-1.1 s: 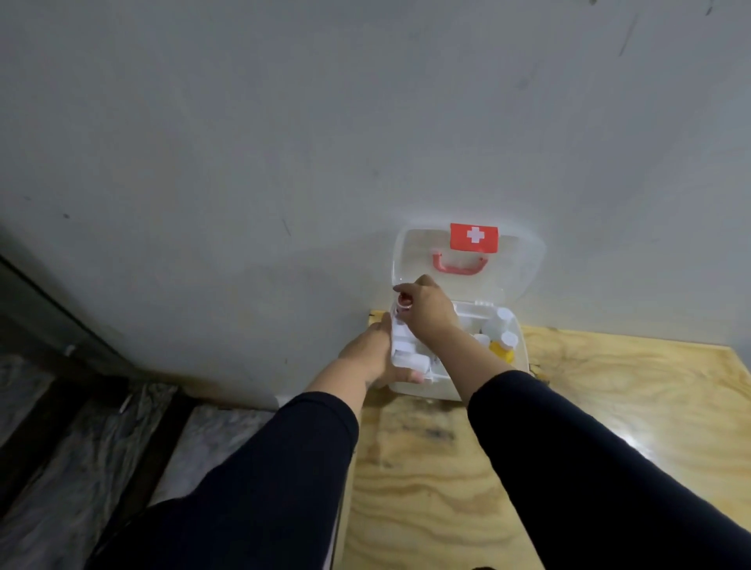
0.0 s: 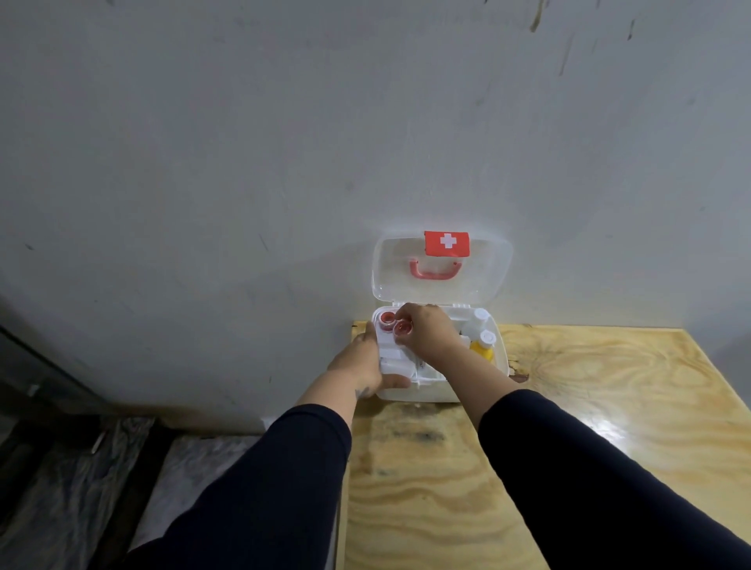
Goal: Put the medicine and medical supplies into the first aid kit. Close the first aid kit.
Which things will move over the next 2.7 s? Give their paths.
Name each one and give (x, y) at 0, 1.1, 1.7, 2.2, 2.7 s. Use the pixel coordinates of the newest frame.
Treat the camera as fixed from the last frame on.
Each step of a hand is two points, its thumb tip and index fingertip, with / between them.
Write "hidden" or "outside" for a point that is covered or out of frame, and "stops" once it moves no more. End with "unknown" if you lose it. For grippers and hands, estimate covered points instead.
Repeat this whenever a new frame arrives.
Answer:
clear first aid kit with red handle: (439, 323) (438, 327) (450, 359) (445, 357) (439, 334)
left hand: (416, 387)/(389, 325) (412, 247)/(383, 228) (423, 371)/(394, 319) (423, 389)/(395, 339) (429, 355)/(420, 306)
right hand: (403, 332)/(396, 318) (459, 259)/(464, 226) (472, 375)/(474, 338) (455, 399)/(461, 365) (449, 361)/(455, 313)

